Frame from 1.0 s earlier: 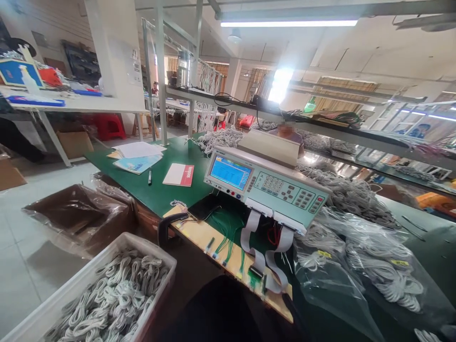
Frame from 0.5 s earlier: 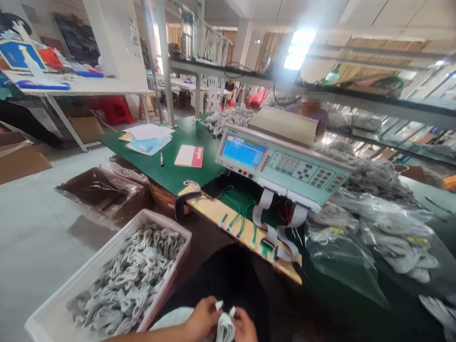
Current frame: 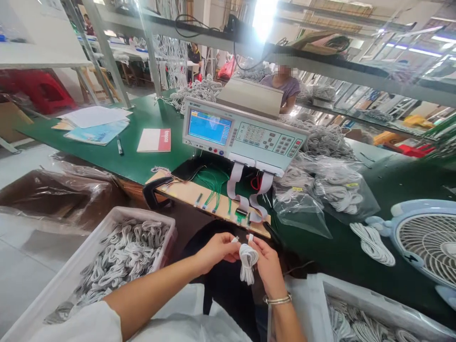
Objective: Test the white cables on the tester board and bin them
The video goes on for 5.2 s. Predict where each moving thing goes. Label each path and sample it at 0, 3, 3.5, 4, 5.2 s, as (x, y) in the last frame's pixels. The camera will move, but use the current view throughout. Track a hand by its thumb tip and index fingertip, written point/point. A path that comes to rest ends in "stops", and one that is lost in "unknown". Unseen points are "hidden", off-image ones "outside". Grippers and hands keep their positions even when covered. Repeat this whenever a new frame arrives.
right hand: (250, 242)/(246, 236) outside outside outside (237, 270)/(238, 258)

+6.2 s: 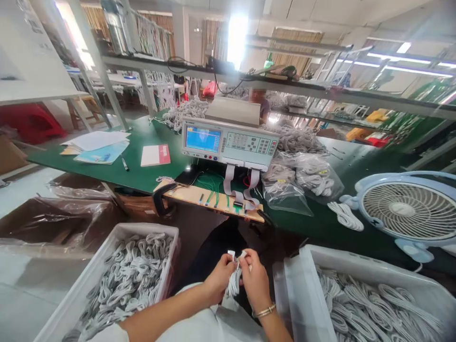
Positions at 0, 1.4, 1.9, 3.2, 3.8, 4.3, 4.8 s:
coiled white cable: (234, 278) (240, 237) (245, 239) (242, 220) (227, 240) hidden hidden
coiled white cable: hidden (256, 251) (258, 251) hidden hidden (225, 230) (233, 248)
left hand: (239, 261)/(236, 262) (237, 215)/(234, 220) (239, 216)/(234, 220) (238, 206)/(244, 218) (233, 223)/(238, 224) (219, 235)/(220, 248) (241, 238)/(239, 232)
right hand: (242, 259)/(242, 254) (245, 225)/(245, 222) (247, 226)/(246, 223) unknown

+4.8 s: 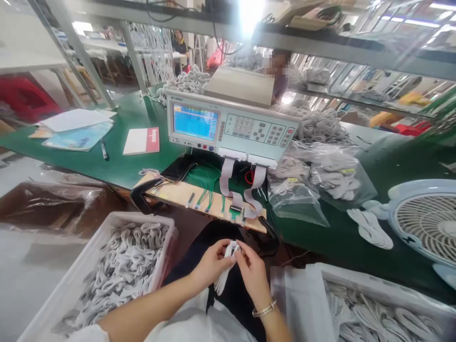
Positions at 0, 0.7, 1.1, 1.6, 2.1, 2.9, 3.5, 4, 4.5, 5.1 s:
coiled white cable: (225, 267) (240, 258) (240, 258) (241, 260) (241, 256) (235, 241) (214, 274) hidden hidden hidden
coiled white cable: hidden hidden hidden hidden hidden hidden hidden hidden (282, 292) (222, 252)
coiled white cable: hidden hidden hidden hidden hidden hidden hidden hidden (309, 325) (244, 270)
left hand: (236, 257)/(234, 243) (237, 233)/(234, 235) (233, 229)/(230, 233) (235, 231)/(231, 236) (234, 227)/(230, 232) (234, 214)/(240, 226) (226, 252)/(229, 251) (219, 284)/(225, 269) (262, 281)/(270, 315) (228, 241)/(232, 248)
right hand: (240, 251)/(238, 240) (246, 233)/(242, 230) stops

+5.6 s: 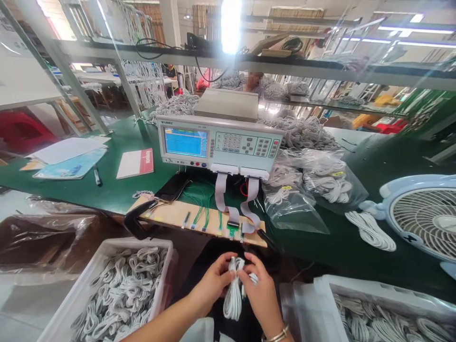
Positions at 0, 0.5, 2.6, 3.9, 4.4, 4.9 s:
coiled white cable: (234, 289) (245, 272) (223, 287) hidden hidden hidden
coiled white cable: (252, 282) (255, 256) (236, 292) (240, 280) (246, 274) (237, 271)
left hand: (236, 269)/(236, 255) (233, 251)/(231, 251) (225, 252)/(233, 250) (236, 259)/(233, 253) (230, 248)/(228, 250) (232, 243)/(228, 248)
right hand: (241, 270)/(243, 260) (241, 247)/(240, 245) (221, 270)/(225, 277) (241, 255)/(239, 250) (239, 245)/(237, 242) (245, 257)/(242, 251)

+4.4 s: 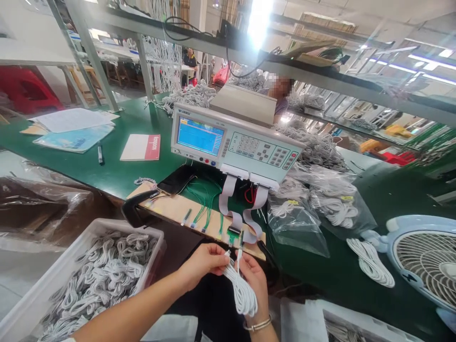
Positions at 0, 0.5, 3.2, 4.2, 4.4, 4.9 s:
coiled white cable: (242, 289) (233, 283) hidden hidden hidden hidden
coiled white cable: hidden hidden hidden outside outside (247, 337)
left hand: (230, 258)/(226, 258) (232, 252)/(227, 256) outside (237, 294)/(235, 270) (234, 286)/(231, 258) (231, 264)/(230, 269)
right hand: (240, 257)/(237, 252) (244, 271)/(241, 262) outside (236, 279)/(237, 282) (244, 279)/(238, 280) (242, 273)/(241, 263)

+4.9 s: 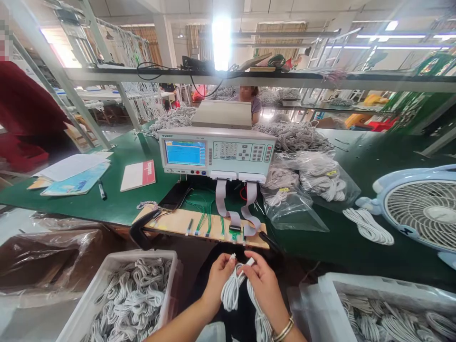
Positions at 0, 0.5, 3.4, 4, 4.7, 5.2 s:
coiled white cable: (232, 286) (245, 282) hidden hidden hidden hidden
coiled white cable: (261, 318) (259, 304) (208, 279) (241, 271) (245, 284) (239, 293)
left hand: (235, 258)/(237, 264) (237, 254)/(233, 258) (203, 285)/(204, 301) unknown
right hand: (246, 263)/(245, 255) (245, 249)/(241, 256) (187, 324)/(180, 328) (244, 270)/(239, 261) (245, 276)/(252, 281) (247, 271)/(244, 262)

